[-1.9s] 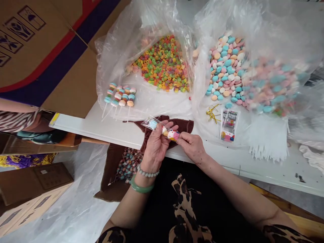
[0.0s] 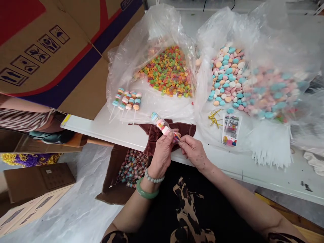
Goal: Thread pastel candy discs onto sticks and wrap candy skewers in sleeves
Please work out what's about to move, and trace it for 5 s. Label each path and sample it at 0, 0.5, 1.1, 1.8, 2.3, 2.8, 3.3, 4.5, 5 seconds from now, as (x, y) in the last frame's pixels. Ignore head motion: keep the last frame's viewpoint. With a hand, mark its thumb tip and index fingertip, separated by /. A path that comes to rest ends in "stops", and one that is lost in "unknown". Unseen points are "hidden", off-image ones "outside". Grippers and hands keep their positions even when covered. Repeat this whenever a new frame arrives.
pastel candy skewer: (162, 126) (174, 128) (170, 129) (188, 125) (178, 121) (179, 124) (185, 122) (190, 121) (186, 112)
clear printed candy sleeve: (162, 126) (174, 128) (170, 129) (189, 124) (178, 120) (180, 123) (186, 121) (191, 119) (187, 110)
left hand: (172, 132)/(177, 131) (182, 137)/(184, 140) (183, 131)/(187, 130) (183, 136)/(183, 138) (177, 131)/(176, 136) (177, 133)/(174, 139) (184, 132)/(180, 138) (187, 132)/(185, 139) unknown
right hand: (180, 142)/(180, 147) (175, 140)/(178, 148) (184, 132)/(182, 140) (197, 122)/(195, 123) (224, 112)/(220, 113) (223, 109)/(218, 112) (188, 131)/(188, 135) (186, 135)/(189, 138) unknown

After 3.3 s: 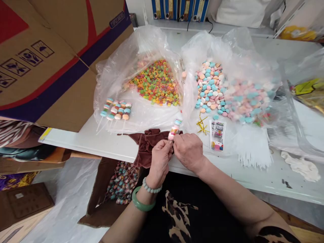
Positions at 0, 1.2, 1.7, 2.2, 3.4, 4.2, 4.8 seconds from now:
pastel candy skewer: (174, 130) (179, 129) (173, 121) (166, 111) hidden hidden hidden
clear printed candy sleeve: (175, 129) (179, 127) (174, 120) (167, 110) hidden hidden hidden
clear printed candy sleeve: (218, 136) (218, 136) (218, 136) (218, 136) (218, 133) (228, 136) (125, 146)

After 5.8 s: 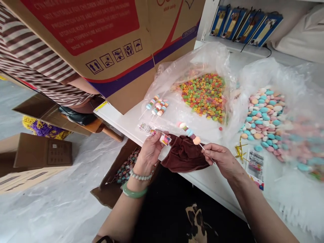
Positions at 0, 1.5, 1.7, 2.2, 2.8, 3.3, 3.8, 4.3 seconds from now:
clear printed candy sleeve: (155, 134) (178, 139) (180, 138) (195, 142) (219, 165) (189, 143) (193, 141) (187, 141)
pastel candy skewer: (190, 133) (183, 141) (184, 141) (205, 132) (196, 134) (211, 138) (197, 148) (190, 150)
left hand: (161, 132)/(162, 133) (181, 133)/(180, 134) (182, 132)/(180, 133) (187, 134)/(187, 132) (199, 145)/(196, 146) (176, 133)/(177, 134) (175, 132)/(175, 133) (177, 134)/(179, 134)
right hand: (204, 151)/(203, 153) (195, 157)/(195, 161) (194, 155)/(193, 159) (206, 153)/(207, 157) (203, 154)/(202, 157) (216, 158)/(215, 163) (213, 166)/(212, 172) (207, 166)/(205, 168)

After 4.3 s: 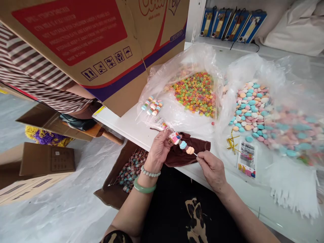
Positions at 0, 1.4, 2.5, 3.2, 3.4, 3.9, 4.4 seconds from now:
clear printed candy sleeve: (167, 130) (173, 133) (171, 136) (179, 137) stops
left hand: (169, 130)/(171, 130) (179, 137)/(180, 140) (180, 139)/(182, 141) (179, 133)/(180, 132) (179, 135)/(181, 133) (183, 136)/(185, 135) (180, 136)/(184, 136)
right hand: (199, 157)/(196, 160) (196, 157)/(194, 161) (200, 156)/(196, 159) (194, 155)/(194, 157) (195, 155)/(195, 156) (197, 155)/(194, 159) (192, 155)/(192, 157)

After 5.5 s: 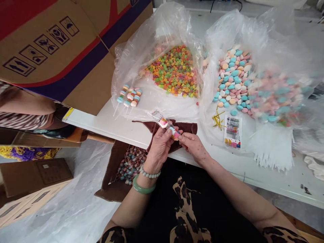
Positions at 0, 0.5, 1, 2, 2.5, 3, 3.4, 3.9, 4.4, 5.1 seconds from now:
clear printed candy sleeve: (166, 126) (170, 123) (168, 121) (165, 126) (169, 123) (175, 125) (200, 126) (193, 122) (199, 118) (201, 123)
pastel candy skewer: (169, 128) (171, 125) (169, 122) (163, 125) (168, 123) (175, 125) (200, 126) (193, 122) (199, 118) (201, 123)
left hand: (171, 128)/(171, 122) (179, 129)/(178, 126) (178, 130)/(175, 128) (176, 129)/(178, 125) (177, 129)/(182, 129) (193, 133)/(194, 129) (202, 139)/(200, 146) (191, 133)/(186, 138) (196, 131)/(191, 136) (194, 136)/(191, 144)
right hand: (177, 136)/(181, 144) (180, 133)/(181, 140) (183, 140)/(183, 144) (179, 133)/(178, 135) (179, 140)/(177, 140) (190, 136)/(186, 139) (201, 132)/(199, 130) (221, 112)/(218, 113) (200, 131)/(192, 131) (192, 140)/(192, 134)

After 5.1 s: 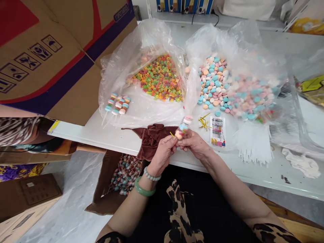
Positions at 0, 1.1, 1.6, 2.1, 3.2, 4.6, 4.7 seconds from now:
clear printed candy sleeve: (184, 126) (160, 162) (129, 178) hidden hidden hidden hidden
pastel candy skewer: (184, 126) (160, 163) (129, 178) hidden hidden hidden hidden
clear printed candy sleeve: (218, 132) (218, 132) (218, 132) (218, 132) (235, 132) (102, 143) (104, 142)
pastel candy skewer: (125, 106) (125, 106) (125, 106) (125, 106) (125, 106) (126, 106) (132, 105)
left hand: (178, 139)/(176, 147) (159, 148)/(171, 156) (134, 178)/(132, 182) unknown
right hand: (177, 143)/(177, 137) (168, 149)/(168, 149) (166, 165)/(168, 169) (246, 142)/(250, 143) (239, 134)/(234, 135) (126, 119)/(127, 121) (136, 115)/(135, 116)

